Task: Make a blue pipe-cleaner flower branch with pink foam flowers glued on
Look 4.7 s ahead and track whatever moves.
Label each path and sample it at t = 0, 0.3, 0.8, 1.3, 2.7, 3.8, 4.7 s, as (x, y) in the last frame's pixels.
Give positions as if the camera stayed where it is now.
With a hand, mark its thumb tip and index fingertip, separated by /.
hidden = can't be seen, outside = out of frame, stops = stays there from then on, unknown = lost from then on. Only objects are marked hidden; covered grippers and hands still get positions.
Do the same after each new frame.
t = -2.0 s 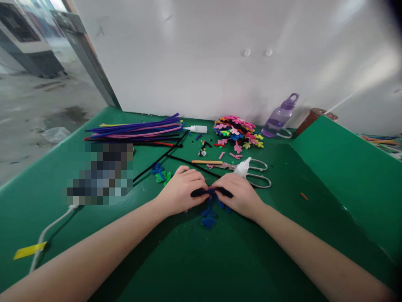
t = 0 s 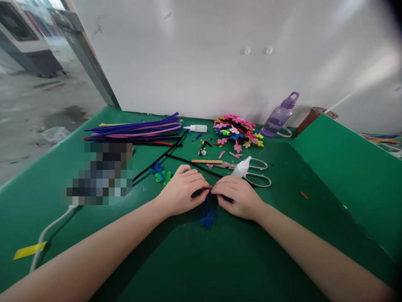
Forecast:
black pipe cleaner: (159, 159) (159, 159) (159, 159) (159, 159) (159, 159) (164, 151) (156, 144)
left hand: (208, 190)/(208, 191) (203, 189)/(204, 193) (201, 186)/(203, 192) (201, 184)/(206, 186) (204, 187)/(204, 190) (159, 171)/(160, 173) (156, 160)/(154, 164)
right hand: (219, 196)/(211, 196) (220, 196)/(211, 195) (221, 196)/(210, 191) (220, 198)/(209, 193) (219, 199)/(210, 183) (236, 168)/(255, 148) (234, 169)/(242, 153)

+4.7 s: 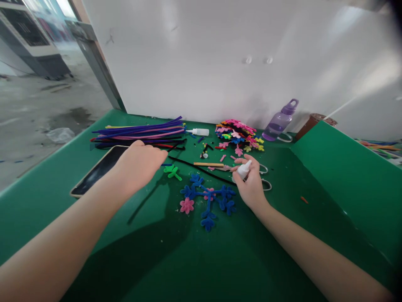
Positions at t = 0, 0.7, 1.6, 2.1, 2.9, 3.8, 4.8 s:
blue flower with short blue stem: hidden (189, 163) (187, 167) (199, 170) (205, 169) hidden (210, 170)
black pipe cleaner: (163, 147) (167, 164) stops
left hand: (161, 161)/(159, 166) (192, 166)/(196, 160) (189, 168)/(191, 169) (196, 173)/(196, 174) (202, 168)/(202, 170) (205, 176)/(209, 175) (202, 171)/(206, 171)
right hand: (235, 172)/(243, 157) (234, 173)/(238, 161) (232, 174)/(241, 163) (234, 175)/(237, 167) (241, 168)/(241, 162) (231, 173)/(238, 160) (233, 172)/(236, 164)

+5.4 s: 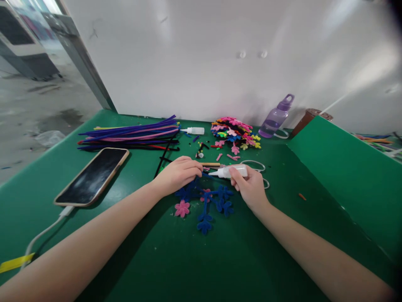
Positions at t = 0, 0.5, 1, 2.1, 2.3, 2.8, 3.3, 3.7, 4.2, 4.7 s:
small white glue bottle: (232, 172) (231, 172) (233, 171) (232, 171) (232, 171) (232, 171) (231, 171) (233, 170) (238, 166) (234, 162)
blue flower with short blue stem: (205, 174) (204, 175) (204, 176) (204, 176) (204, 176) (204, 176) (203, 176) (203, 171) (193, 156) (181, 146)
left hand: (196, 173)/(201, 177) (196, 174)/(201, 178) (196, 174)/(201, 177) (196, 174)/(201, 178) (196, 174)/(200, 178) (195, 175)/(201, 178) (196, 174)/(200, 177) (194, 169)/(197, 172) (187, 158)/(189, 159) (179, 151)/(179, 149)
right hand: (231, 169)/(229, 171) (230, 169)/(228, 171) (232, 170)/(231, 164) (229, 167)/(229, 173) (230, 167)/(229, 172) (229, 168)/(229, 172) (228, 169)/(229, 174) (230, 168)/(230, 170) (235, 166)/(235, 158) (235, 169)/(242, 162)

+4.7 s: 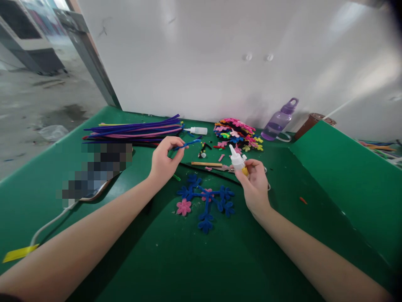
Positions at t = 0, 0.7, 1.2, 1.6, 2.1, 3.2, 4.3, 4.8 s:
small white glue bottle: (238, 163) (241, 170) (238, 172) stops
blue flower with short blue stem: (185, 145) (192, 154) (196, 160) (202, 166) (205, 167) (198, 155) (204, 166) (204, 165)
black pipe cleaner: (209, 170) (209, 170) (209, 170) (209, 170) (209, 170) (214, 177) (240, 138) (240, 138)
left hand: (184, 150)/(183, 148) (192, 156)/(195, 152) (200, 161)/(202, 158) (205, 167)/(205, 161) (207, 168)/(207, 164) (199, 155)/(197, 148) (207, 167)/(205, 161) (207, 167)/(205, 160)
right hand: (239, 170)/(246, 163) (233, 173)/(234, 162) (229, 175)/(229, 167) (227, 176)/(231, 160) (250, 176)/(265, 157) (243, 187)/(245, 193) unknown

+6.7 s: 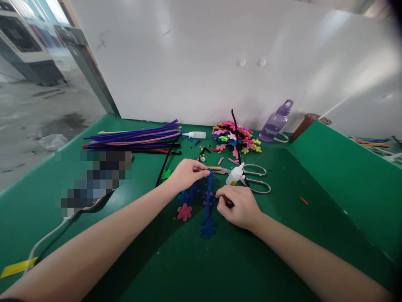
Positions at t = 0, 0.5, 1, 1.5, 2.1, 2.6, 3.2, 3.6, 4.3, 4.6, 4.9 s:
left hand: (211, 173)/(210, 171) (210, 175)/(209, 174) (210, 177)/(209, 175) (210, 178)/(209, 176) (209, 177)/(207, 177) (209, 177)/(207, 177) (208, 173)/(209, 173) (211, 187)/(213, 184) (192, 196)/(196, 191) (194, 201)/(197, 198) (202, 203)/(200, 200)
right hand: (222, 198)/(218, 200) (224, 198)/(222, 205) (220, 201)/(217, 208) (219, 203)/(215, 209) (222, 198)/(219, 205) (218, 203)/(216, 209) (218, 202)/(216, 210) (219, 202)/(217, 209) (219, 199)/(217, 208) (219, 200)/(211, 200) (210, 204)/(209, 200)

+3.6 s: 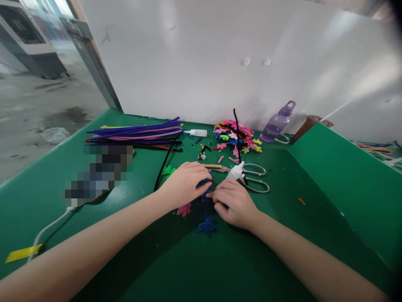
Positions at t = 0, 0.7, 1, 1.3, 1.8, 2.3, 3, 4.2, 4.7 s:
pink foam flower: (183, 210) (183, 210) (183, 210) (183, 210) (183, 210) (183, 210) (191, 222) (193, 230) (193, 230)
left hand: (211, 184)/(212, 182) (191, 192)/(195, 188) (194, 197)/(196, 194) (201, 200)/(199, 197) (199, 198)/(196, 201) (203, 201)/(200, 201) (201, 196)/(197, 203) (202, 197)/(195, 205) (205, 202)/(207, 204)
right hand: (217, 199)/(216, 206) (218, 196)/(216, 205) (218, 197)/(210, 197) (209, 200)/(208, 197) (209, 200)/(207, 197) (209, 201)/(207, 197) (217, 190)/(209, 187) (217, 193)/(209, 192) (217, 193)/(210, 191)

